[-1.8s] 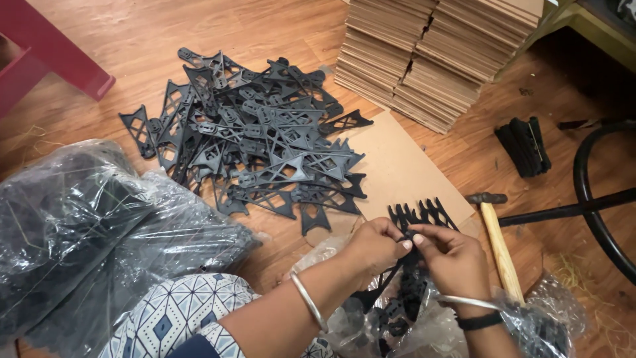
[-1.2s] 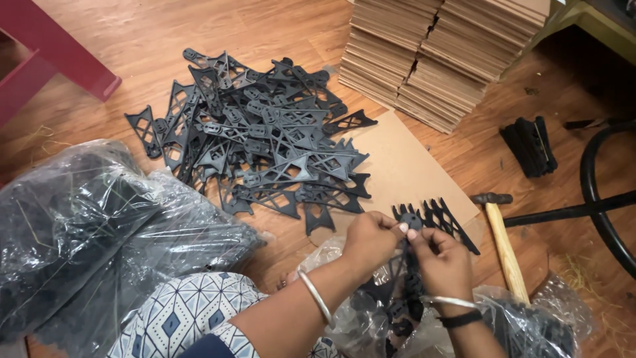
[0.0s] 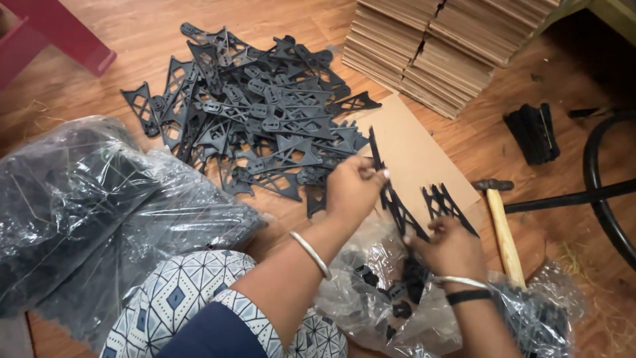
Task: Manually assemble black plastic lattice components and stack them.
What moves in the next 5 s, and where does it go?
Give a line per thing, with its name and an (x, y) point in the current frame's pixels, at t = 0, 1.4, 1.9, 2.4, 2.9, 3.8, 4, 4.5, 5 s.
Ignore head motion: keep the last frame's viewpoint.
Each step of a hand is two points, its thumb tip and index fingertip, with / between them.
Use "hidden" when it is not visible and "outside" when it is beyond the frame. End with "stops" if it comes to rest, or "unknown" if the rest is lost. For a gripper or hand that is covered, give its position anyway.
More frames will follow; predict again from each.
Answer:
black plastic lattice piece: (377, 157) (376, 178) stops
black plastic lattice piece: (402, 215) (392, 250) (398, 254) (393, 254) (393, 252) (381, 261) (416, 247) (406, 256) (395, 250)
small black plastic connector: hidden (447, 207) (428, 209) (422, 213) (421, 212) (416, 218) (427, 232) (432, 204) (426, 213)
left hand: (386, 173)/(372, 167) (413, 218)/(420, 220) (426, 224)/(427, 232) (421, 228)/(421, 223) (419, 216)/(411, 217) (415, 227)/(406, 224) (410, 232)/(403, 224) (421, 215)/(419, 216) (420, 229)/(420, 222)
right hand: (408, 241)/(434, 232) (452, 213)/(451, 199) (445, 209)/(437, 197) (436, 213)/(428, 202) (430, 216)/(427, 206) (421, 220)/(421, 215) (418, 226)/(422, 224) (440, 208)/(437, 205) (443, 211)/(436, 203)

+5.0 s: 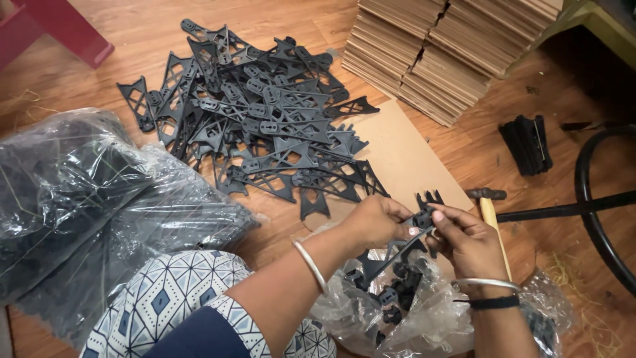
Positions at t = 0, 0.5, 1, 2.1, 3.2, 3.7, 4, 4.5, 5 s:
black plastic lattice piece: hidden hidden hidden (397, 222) (387, 260) (389, 268) (391, 267) (391, 270) (389, 261)
small black plastic connector: hidden hidden hidden hidden (429, 217) (421, 228) (417, 229) (420, 230) (424, 220)
left hand: (416, 233)/(415, 227) (419, 228)/(410, 228) (419, 217)/(410, 221) (388, 183)/(361, 188) (415, 234)/(407, 234) (418, 240)/(413, 242) (410, 245)/(416, 244) (418, 245)/(418, 243) (427, 230)/(422, 229)
right hand: (439, 216)/(432, 208) (430, 223)/(426, 214) (433, 219)/(428, 212) (399, 251)/(422, 235) (443, 218)/(439, 200) (428, 225)/(419, 211) (427, 227)/(416, 213) (431, 235)/(419, 220) (432, 218)/(424, 217)

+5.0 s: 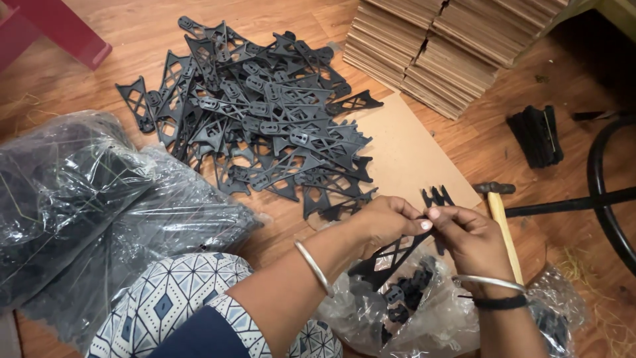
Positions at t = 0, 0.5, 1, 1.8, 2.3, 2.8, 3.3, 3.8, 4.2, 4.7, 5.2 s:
black plastic lattice piece: (390, 259) (396, 249) (365, 165) hidden hidden hidden hidden hidden hidden hidden hidden
black plastic lattice piece: (430, 199) (430, 199) (432, 212) (376, 199) (391, 227) (398, 250) (395, 253) (410, 225) (290, 98) hidden hidden
black plastic lattice piece: (444, 198) (444, 198) (444, 198) (444, 198) (444, 198) (444, 198) (444, 198) (444, 198) (439, 215) (407, 189) (413, 172)
small black plastic connector: (425, 216) (423, 202) (344, 130) hidden hidden hidden hidden hidden hidden hidden hidden
small black plastic connector: hidden hidden hidden hidden (461, 227) (434, 219) (434, 218) (426, 208) hidden hidden hidden
left hand: (429, 227)/(423, 225) (420, 210)/(415, 211) (342, 138)/(334, 141) (387, 160)/(395, 165) (413, 190)/(420, 189) (426, 232)/(431, 230) (429, 220)/(425, 224) (412, 206)/(408, 205) (307, 112)/(303, 118) (404, 176)/(399, 179) (414, 168)/(423, 178)
right hand: (434, 214)/(425, 214) (432, 213)/(424, 213) (427, 225)/(451, 217) (388, 269)/(395, 257) (462, 244)/(462, 231) (448, 222)/(442, 209) (441, 226)/(439, 214) (435, 217)/(439, 209) (431, 239)/(453, 229) (408, 228)/(415, 203) (403, 284)/(402, 273)

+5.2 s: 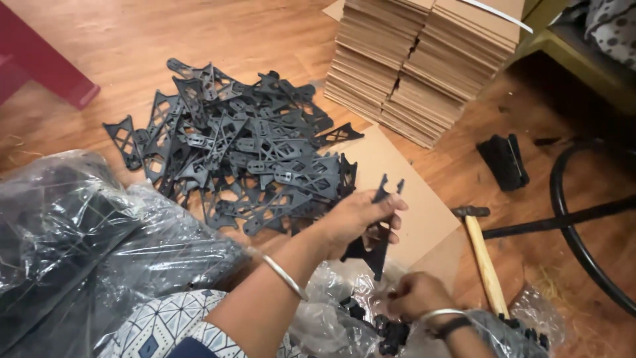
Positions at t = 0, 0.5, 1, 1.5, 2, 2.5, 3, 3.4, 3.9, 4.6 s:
black plastic lattice piece: (376, 231) (387, 289) (371, 255) (389, 269) (389, 276) (391, 273) (393, 275) (393, 282) (367, 210) hidden
small black plastic connector: hidden hidden (446, 241) (425, 232) (421, 232) (420, 235) (416, 230) (412, 229) (361, 171) hidden
clear bag of small connectors: (368, 318) (368, 318) (368, 318) (368, 318) (368, 318) (368, 318) (368, 318) (368, 318) (368, 318) (404, 318)
left hand: (390, 200)/(400, 209) (320, 242)/(421, 297) (389, 206)/(403, 233) (395, 209)/(414, 259) (411, 231)/(412, 243) (418, 245)/(412, 241) (407, 237)/(403, 238) (404, 235)/(400, 236) (355, 187)/(346, 182) (357, 281)/(356, 263)
right hand: (392, 313)/(391, 301) (420, 275)/(417, 271) (436, 245)/(426, 237) (434, 236)/(433, 221) (427, 239)/(422, 223) (423, 239)/(421, 225) (423, 238)/(422, 229) (412, 243)/(412, 243) (414, 249)/(418, 235) (405, 335)/(405, 278)

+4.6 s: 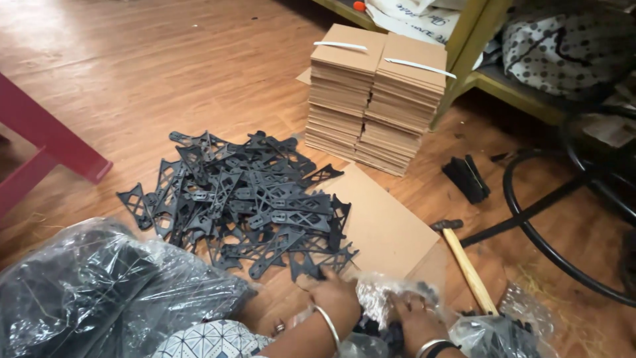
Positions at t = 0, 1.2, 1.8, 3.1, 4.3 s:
bundle of black lattice pieces: hidden (488, 352) (488, 352) (393, 268) (430, 293)
clear bag of small connectors: (386, 313) (382, 339) (397, 348) (390, 331) (390, 331)
clear bag of lattice bundles: (497, 333) outside outside (457, 303) (457, 303)
left hand: (349, 298)/(347, 284) (345, 340)/(354, 307) outside (412, 288)/(377, 255) (430, 328)/(422, 283)
right hand: (398, 345)/(391, 292) (484, 336)/(498, 316) (528, 347)/(539, 321) (411, 274)/(411, 276) (470, 259)/(457, 266)

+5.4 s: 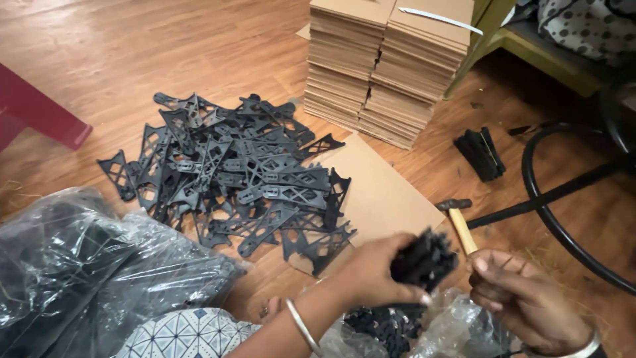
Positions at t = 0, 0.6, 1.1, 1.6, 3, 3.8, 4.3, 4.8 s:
bundle of black lattice pieces: (422, 262) (438, 293) (428, 266) (362, 216) (400, 238) (393, 228) stops
black plastic lattice piece: hidden hidden hidden hidden (380, 200) (363, 267) (367, 280) (357, 295)
small black plastic connector: hidden hidden hidden hidden hidden (422, 246) (393, 242) (380, 262)
left hand: (421, 305)/(414, 248) (429, 333)/(431, 270) (443, 302)/(432, 242) (377, 217)/(356, 208) (392, 177)/(400, 181) (378, 249)/(384, 246) (390, 247)/(392, 247) (380, 272)/(372, 267)
right hand: (481, 258)/(472, 271) (482, 253)/(472, 259) (501, 247)/(495, 252) (505, 152)/(503, 101) (382, 263)/(410, 217) (434, 249)/(438, 234) (401, 249)/(397, 233) (386, 268)/(378, 255)

